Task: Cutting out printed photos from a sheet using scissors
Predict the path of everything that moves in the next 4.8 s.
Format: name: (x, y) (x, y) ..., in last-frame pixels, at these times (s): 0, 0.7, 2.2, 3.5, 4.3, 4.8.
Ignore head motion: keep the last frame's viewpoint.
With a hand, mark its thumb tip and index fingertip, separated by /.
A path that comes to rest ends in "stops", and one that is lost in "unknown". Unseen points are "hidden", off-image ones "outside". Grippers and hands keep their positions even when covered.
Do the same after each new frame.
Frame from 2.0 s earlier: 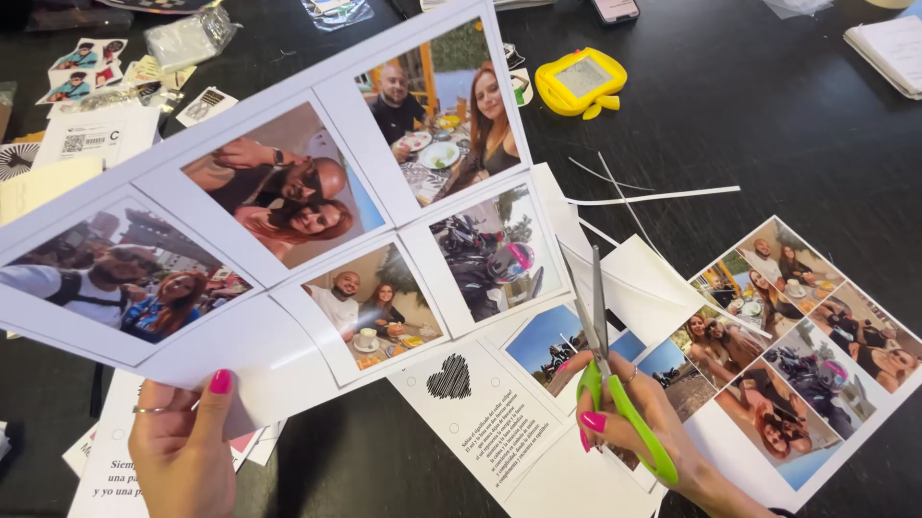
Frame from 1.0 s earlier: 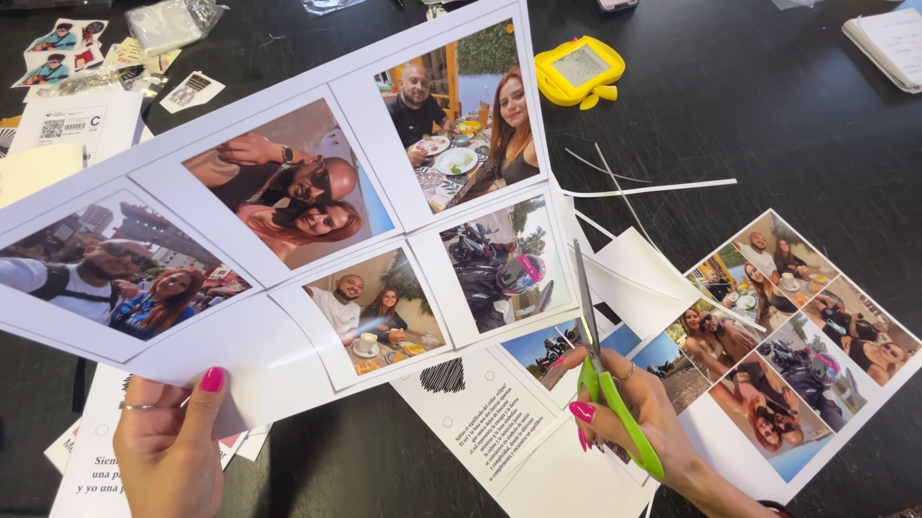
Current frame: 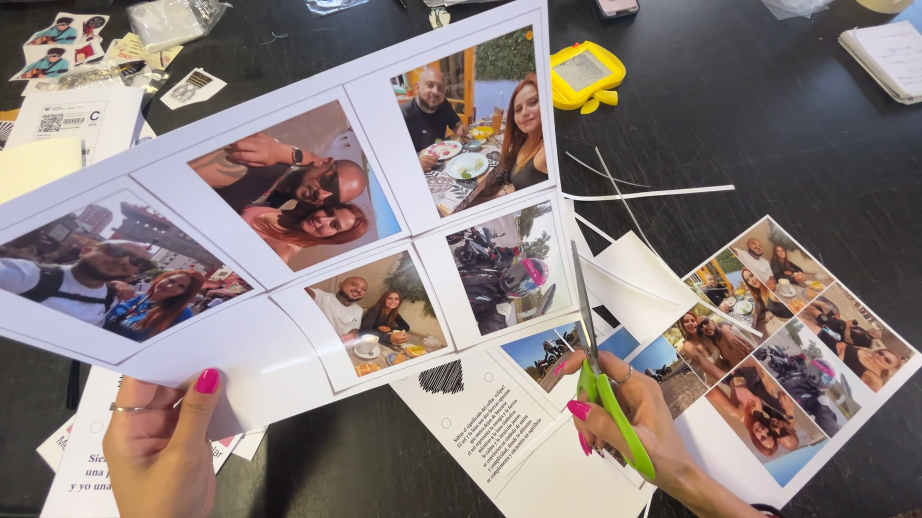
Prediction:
white sheet with five printed photos: (314, 243) (317, 250) (348, 273) (373, 275) (377, 273) (403, 293)
green-handled scissors: (594, 360) (593, 362) (607, 369) (611, 362) (608, 363) (631, 371)
left hand: (213, 379)/(177, 332) (209, 379)/(176, 335) (236, 379)/(217, 339) (255, 378)/(248, 340) (257, 378)/(253, 339) (278, 381)/(274, 334)
right hand: (575, 409)/(555, 373) (569, 402)/(562, 377) (578, 411)/(584, 413) (585, 388)/(570, 365) (578, 387)/(567, 369) (584, 393)/(585, 376)

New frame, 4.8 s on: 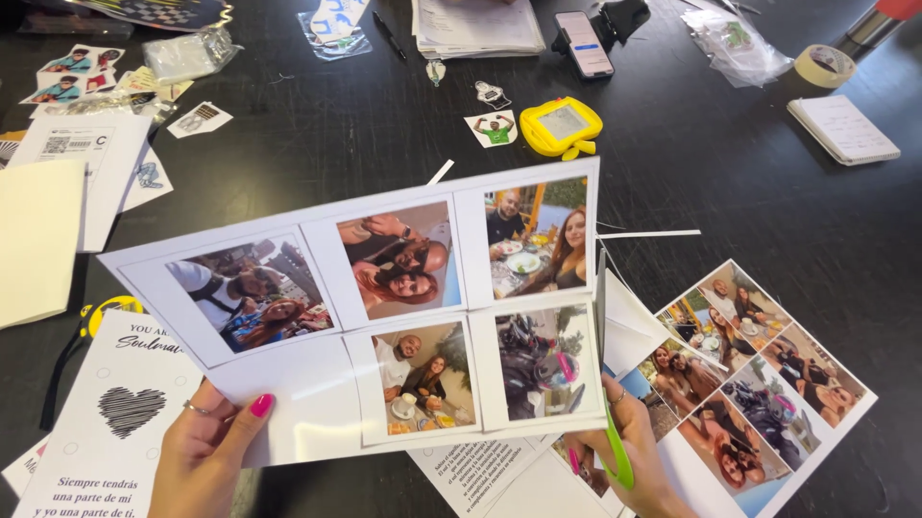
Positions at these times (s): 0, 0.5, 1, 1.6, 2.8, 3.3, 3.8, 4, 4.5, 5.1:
white sheet with five printed photos: (393, 319) (402, 328) (402, 328) (436, 326) (402, 327) (399, 330) (401, 329) (401, 329) (423, 354) (431, 359)
green-handled scissors: (608, 400) (614, 391) (615, 390) (634, 380) (610, 382) (605, 382) (604, 380) (604, 378) (619, 376) (628, 371)
left hand: (268, 402)/(266, 356) (279, 407)/(276, 359) (280, 405)/(277, 358) (314, 415)/(316, 370) (277, 404)/(278, 356) (272, 405)/(269, 351) (273, 404)/(271, 354) (273, 405)/(271, 357) (284, 417)/(289, 372) (294, 419)/(297, 394)
right hand: (564, 421)/(565, 404) (577, 425)/(568, 377) (578, 426)/(569, 368) (622, 429)/(620, 386) (573, 417)/(564, 382) (568, 419)/(560, 380) (569, 424)/(562, 379) (566, 422)/(559, 381) (592, 415)/(570, 384) (572, 415)/(570, 377)

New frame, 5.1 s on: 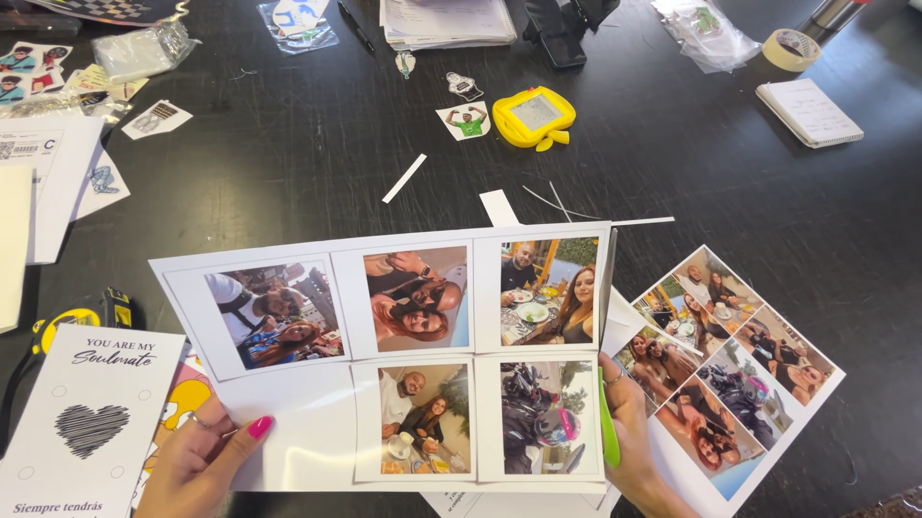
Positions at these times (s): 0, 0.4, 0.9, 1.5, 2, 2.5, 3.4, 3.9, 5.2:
white sheet with five printed photos: (408, 358) (407, 358) (408, 357) (408, 356) (410, 356) (390, 354) (343, 205) (162, 184) (217, 228)
green-handled scissors: (602, 363) (600, 361) (598, 361) (596, 365) (598, 369) (618, 342) (567, 298) (509, 361) (494, 394)
left hand: (266, 428)/(269, 402) (266, 427)/(267, 407) (262, 426)/(268, 385) (264, 424)/(268, 387) (273, 424)/(276, 399) (254, 422)/(266, 382) (350, 412)/(352, 380) (218, 394)/(189, 365) (225, 413)/(196, 384)
right hand: (548, 409)/(546, 371) (549, 407)/(549, 371) (548, 408)/(548, 366) (550, 408)/(549, 370) (542, 406)/(548, 362) (588, 369)/(581, 346) (504, 336)/(536, 282) (492, 415)/(472, 370) (472, 447)/(462, 403)

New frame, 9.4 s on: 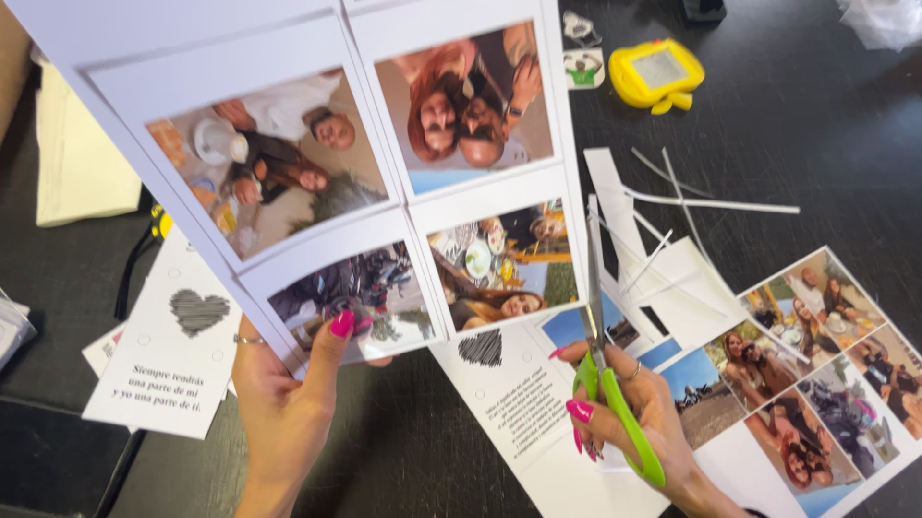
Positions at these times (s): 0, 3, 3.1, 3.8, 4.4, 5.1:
white sheet with five printed photos: (360, 129) hidden hidden (732, 212) (453, 123) (367, 143)
green-handled scissors: (599, 354) hidden hidden (887, 260) (753, 276) (623, 357)
white Soulmate card with black heart: (189, 328) (336, 157) (359, 147) (323, 139) (264, 119) hidden
left hand: (345, 316)/(316, 287) (289, 169)/(248, 148) (350, 227)/(323, 171) (386, 174)/(356, 133) (397, 303)/(380, 278) (349, 313)/(309, 264)

